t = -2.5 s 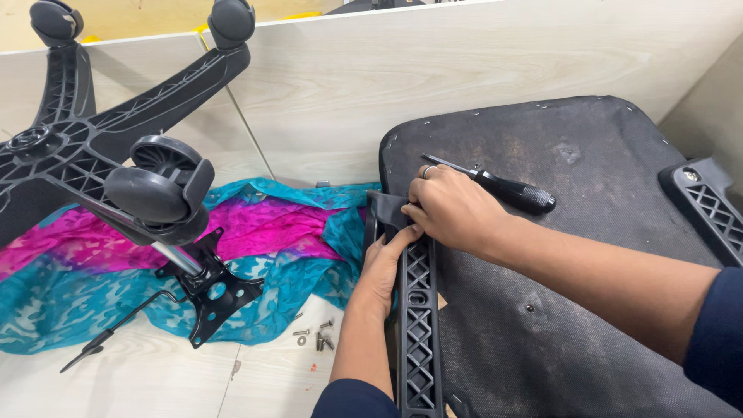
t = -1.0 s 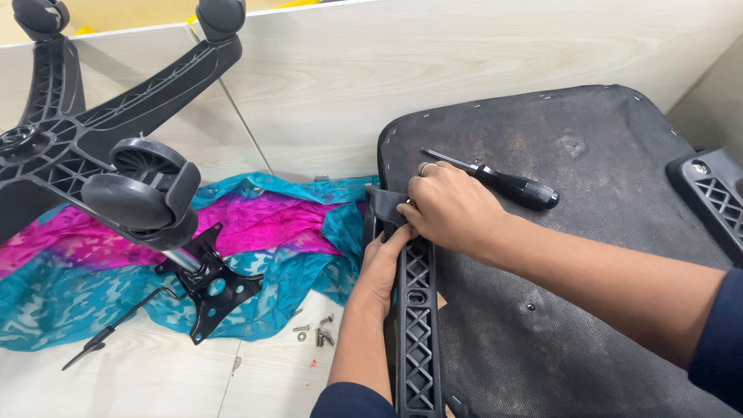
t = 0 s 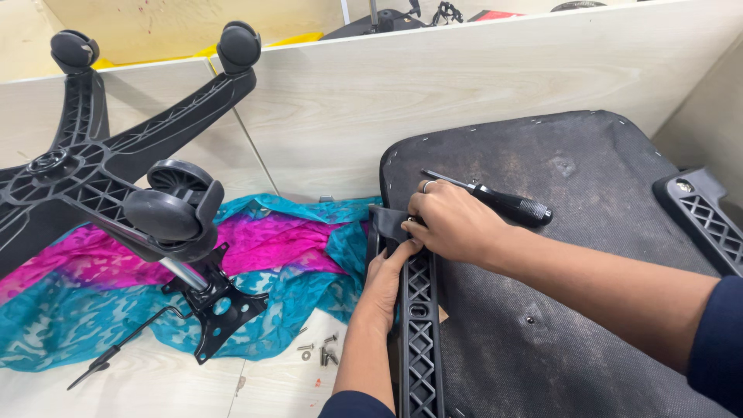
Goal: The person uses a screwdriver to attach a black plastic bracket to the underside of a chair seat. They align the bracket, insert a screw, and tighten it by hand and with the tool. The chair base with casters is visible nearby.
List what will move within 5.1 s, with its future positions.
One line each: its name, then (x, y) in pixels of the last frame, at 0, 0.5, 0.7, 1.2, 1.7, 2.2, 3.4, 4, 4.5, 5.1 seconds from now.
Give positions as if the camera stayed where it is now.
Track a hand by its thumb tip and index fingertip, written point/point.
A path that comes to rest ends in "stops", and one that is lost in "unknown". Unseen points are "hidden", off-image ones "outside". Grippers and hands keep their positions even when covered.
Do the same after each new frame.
black plastic armrest with lattice bracket: (417, 311) (416, 310) (417, 311) (420, 310) (419, 310) (417, 311) (419, 307) (419, 310) (423, 304) (424, 294)

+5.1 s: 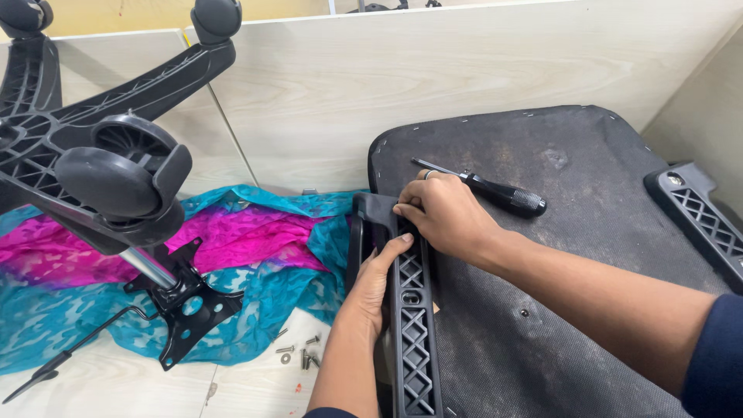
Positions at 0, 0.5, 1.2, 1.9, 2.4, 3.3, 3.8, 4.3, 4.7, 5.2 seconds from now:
black-handled screwdriver: (482, 187) (482, 187) (482, 187) (482, 187) (484, 189) (449, 155) (446, 160) (430, 128) (420, 135) (419, 135)
right hand: (396, 210)/(403, 204) (397, 216)/(405, 210) (396, 209)/(404, 205) (404, 209)/(395, 202) (494, 206)/(515, 189) (435, 136)/(438, 72) (433, 145)/(431, 86) (423, 100)/(431, 36) (408, 114)/(415, 51) (408, 114)/(419, 54)

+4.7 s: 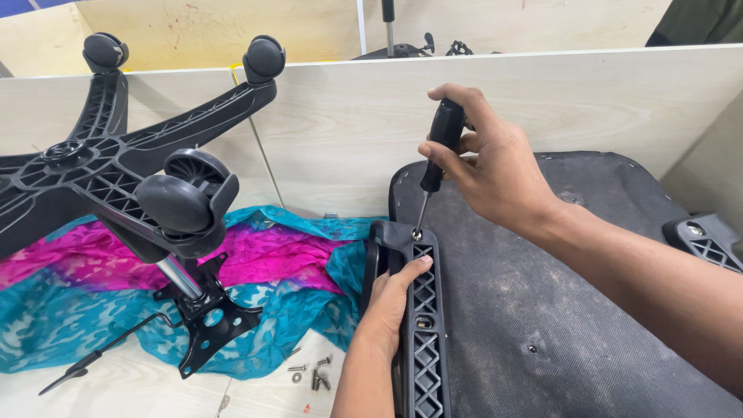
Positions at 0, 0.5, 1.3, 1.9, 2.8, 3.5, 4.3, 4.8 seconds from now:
black-handled screwdriver: (435, 168) (435, 168) (421, 173) (423, 175) (432, 177) (428, 177) (432, 179) (429, 172)
right hand: (426, 148)/(434, 95) (426, 149)/(438, 97) (409, 152)/(403, 112) (421, 149)/(401, 110) (423, 158)/(414, 120) (419, 162)/(410, 125) (422, 155)/(412, 128) (430, 153)/(414, 103)

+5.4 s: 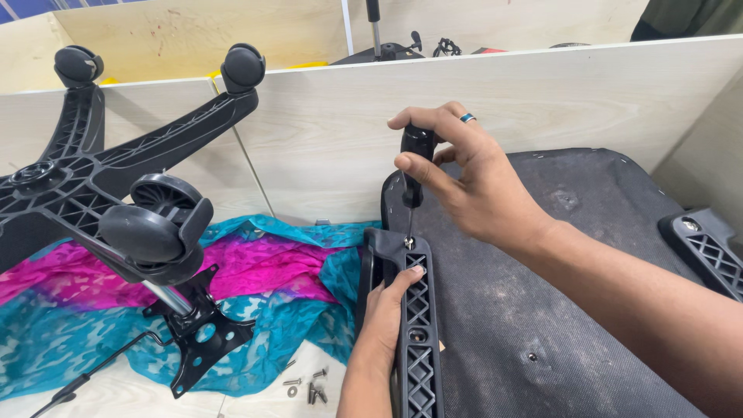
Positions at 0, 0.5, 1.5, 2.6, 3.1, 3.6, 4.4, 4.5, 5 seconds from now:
black-handled screwdriver: (413, 185) (415, 181) (420, 180) (440, 177) (496, 238) (432, 242) (435, 241) (435, 240) (495, 277)
right hand: (398, 164)/(389, 124) (415, 149)/(396, 110) (405, 151)/(400, 116) (451, 143)/(458, 90) (470, 166)/(472, 152) (402, 247)/(402, 225) (411, 242)/(414, 237) (412, 241)/(417, 239) (430, 237)/(444, 255)

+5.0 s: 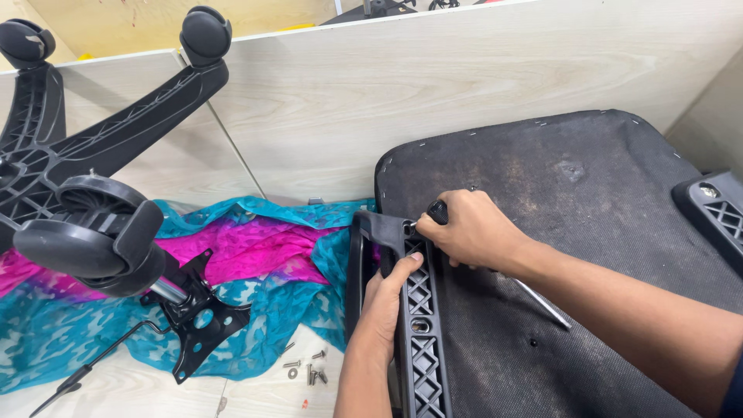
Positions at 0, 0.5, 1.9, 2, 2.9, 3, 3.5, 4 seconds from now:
black plastic armrest with lattice bracket: (419, 325) (427, 321) (419, 319) (419, 319) (422, 321) (424, 322) (379, 329) (379, 329)
black-handled screwdriver: (497, 261) (502, 291) (495, 329) (495, 330) (491, 338) (494, 340) (489, 344) (489, 345)
silver screw: (412, 225) (427, 235) (443, 264) (444, 264) (449, 273) (450, 273) (444, 275) (441, 279)
left hand: (415, 256)/(423, 263) (423, 252)/(404, 266) (423, 250)/(386, 284) (423, 251)/(386, 285) (425, 263)/(370, 294) (422, 262)/(368, 292) (441, 273)/(438, 259) (432, 270)/(429, 272)
right hand: (426, 221)/(443, 239) (433, 241)/(449, 269) (452, 260)/(454, 277) (452, 262)/(455, 278) (457, 271)/(454, 290) (459, 271)/(455, 289) (454, 279)/(453, 292) (452, 274)/(451, 289)

